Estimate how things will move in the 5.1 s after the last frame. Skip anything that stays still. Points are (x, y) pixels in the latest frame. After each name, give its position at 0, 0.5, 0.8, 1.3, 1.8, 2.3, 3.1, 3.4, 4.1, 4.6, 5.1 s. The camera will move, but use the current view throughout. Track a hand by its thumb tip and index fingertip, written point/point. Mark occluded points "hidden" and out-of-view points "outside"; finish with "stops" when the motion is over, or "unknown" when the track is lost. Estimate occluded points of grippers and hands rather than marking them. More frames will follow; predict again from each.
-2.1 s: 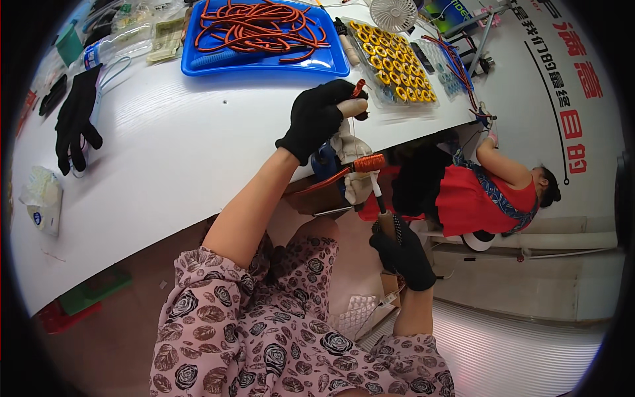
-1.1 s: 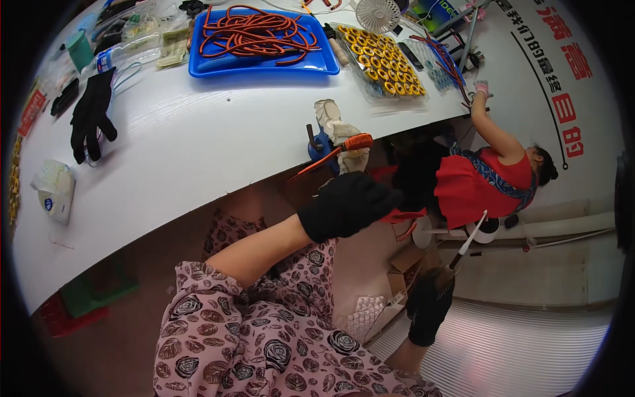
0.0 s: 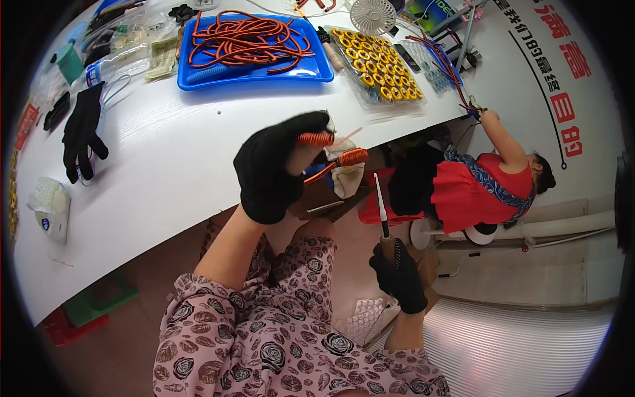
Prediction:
hook tool with wooden handle and white shaft: (387, 237) (384, 239) (382, 238) (369, 212) (367, 200) (385, 288) (370, 202) (378, 269) (396, 202) (407, 224) (360, 205)
thin copper wire: (317, 139) (277, 100) (295, 74) (322, 75) (337, 80) (373, 233) (324, 94) (366, 213) (383, 113) (347, 84) (341, 102)
left hand: (322, 153)/(325, 124) (291, 111)/(293, 98) (311, 80)/(314, 78) (335, 85)/(335, 85) (349, 92)/(347, 92) (345, 217)/(371, 203) (332, 105)/(331, 101) (342, 195)/(363, 179) (364, 133)/(374, 115) (347, 96)/(349, 85) (342, 111)/(340, 109)
right hand: (374, 258)/(378, 254) (374, 259)/(376, 255) (371, 259)/(375, 255) (361, 235)/(362, 227) (360, 226)/(358, 209) (374, 305)/(381, 291) (363, 226)/(364, 210) (371, 290)/(376, 276) (384, 226)/(400, 210) (398, 243)/(390, 234) (355, 236)/(357, 217)

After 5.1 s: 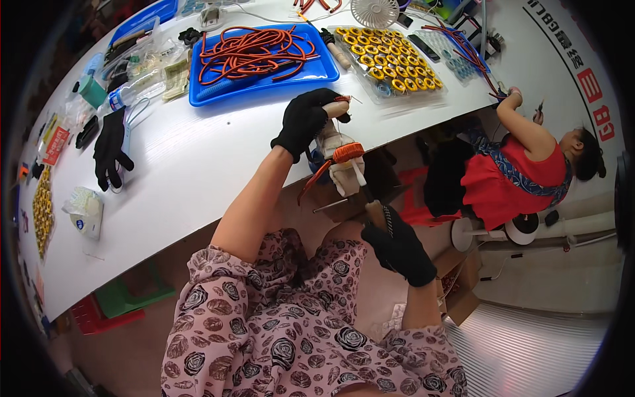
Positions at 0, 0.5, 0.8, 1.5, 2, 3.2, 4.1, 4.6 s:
hook tool with wooden handle and white shaft: (372, 203) (426, 270) (379, 228) (364, 221) (380, 305) (383, 227) (365, 224) (390, 319)
thin copper wire: (343, 99) (395, 239) (324, 69) (321, 91) hidden (333, 127) hidden hidden
left hand: (344, 108)/(345, 106) (358, 199)/(388, 186) (328, 71)/(329, 65) (327, 92)/(328, 91) (347, 185)/(369, 168) (342, 121)/(334, 109) (317, 142)/(309, 135) (345, 207)/(360, 197)
right hand: (365, 235)/(370, 216) (401, 289)/(413, 277) (376, 249)/(383, 238) (359, 253)/(359, 234) (386, 310)/(379, 306) (377, 249)/(379, 241) (358, 256)/(360, 244) (382, 328)/(387, 324)

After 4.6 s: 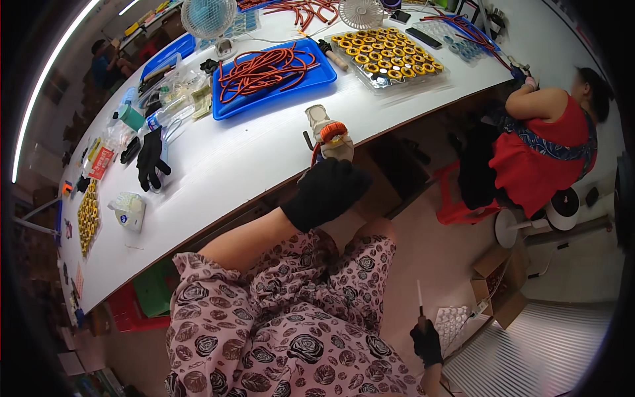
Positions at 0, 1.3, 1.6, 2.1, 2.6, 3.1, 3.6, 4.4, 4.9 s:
hook tool with wooden handle and white shaft: (422, 317) (420, 175) (379, 203) (382, 232) (360, 184) (383, 227) (418, 277) (381, 208) (358, 189)
thin copper wire: hidden (262, 116) (305, 91) (313, 92) (314, 108) hidden hidden (310, 120) (315, 130)
left hand: (348, 189)/(362, 179) (296, 89)/(290, 80) (305, 82)/(302, 77) (310, 84)/(308, 80) (316, 92)/(315, 88) (347, 163)/(352, 134) (344, 152)/(355, 134) (321, 108)/(316, 101) (319, 120)/(315, 113)
right hand: (413, 327)/(418, 323) (402, 195)/(406, 188) (376, 226)/(379, 223) (380, 248)/(379, 247) (353, 204)/(354, 204) (380, 262)/(377, 250) (432, 286)/(420, 293) (379, 231)/(377, 220) (358, 217)/(358, 210)

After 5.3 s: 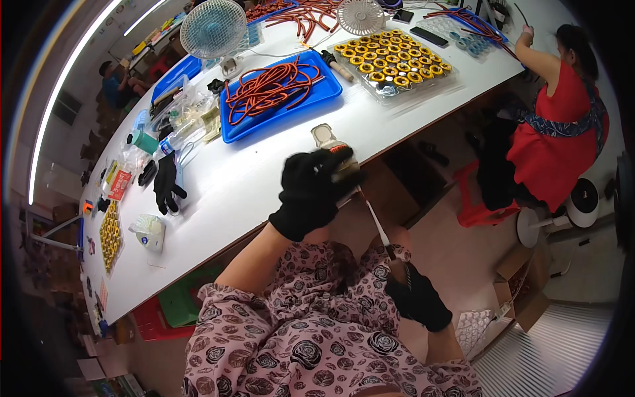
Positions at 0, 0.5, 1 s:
hook tool with wooden handle and white shaft: (394, 259) (376, 240) (355, 199)
thin copper wire: (360, 190) (350, 130) (328, 135)
left hand: (343, 172)/(346, 155) (338, 122)/(350, 108) (329, 127)/(329, 117)
right hand: (390, 290)/(393, 274) (372, 261)/(372, 257) (351, 226)/(350, 225)

